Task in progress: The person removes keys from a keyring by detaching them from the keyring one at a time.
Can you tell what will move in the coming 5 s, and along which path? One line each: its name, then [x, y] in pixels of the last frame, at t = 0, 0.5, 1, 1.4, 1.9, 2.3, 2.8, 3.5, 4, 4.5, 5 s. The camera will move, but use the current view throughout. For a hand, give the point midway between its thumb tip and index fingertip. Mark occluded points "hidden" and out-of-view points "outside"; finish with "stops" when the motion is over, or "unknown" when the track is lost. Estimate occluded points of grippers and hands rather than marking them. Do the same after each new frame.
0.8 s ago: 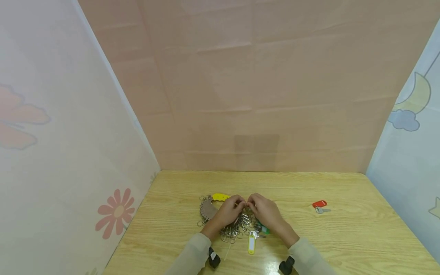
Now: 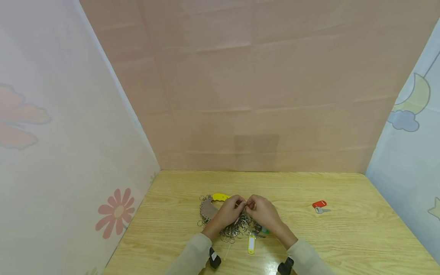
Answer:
right hand: [251, 211] [253, 211] [252, 211] [252, 210] [252, 210] [252, 211] [252, 211] [251, 211] [251, 209] [252, 206] [255, 203]

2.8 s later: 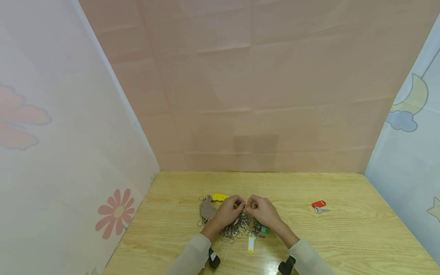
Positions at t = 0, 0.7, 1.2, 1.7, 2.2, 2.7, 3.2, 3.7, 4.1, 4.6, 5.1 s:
key with red tag: [247, 204] [247, 204] [246, 205] [248, 206] [251, 205] [253, 202] [258, 200] [264, 198] [270, 196] [277, 194] [285, 192]
right hand: [252, 211] [251, 211] [251, 209] [252, 206] [255, 203] [258, 201] [263, 198] [270, 196] [275, 193] [283, 190] [292, 188]

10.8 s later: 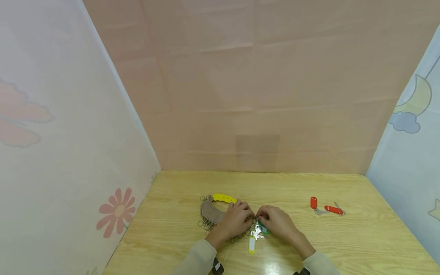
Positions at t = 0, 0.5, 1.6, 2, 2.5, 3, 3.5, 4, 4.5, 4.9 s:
right hand: [262, 222] [262, 221] [259, 215] [258, 216] [259, 214] [258, 216] [258, 214] stops

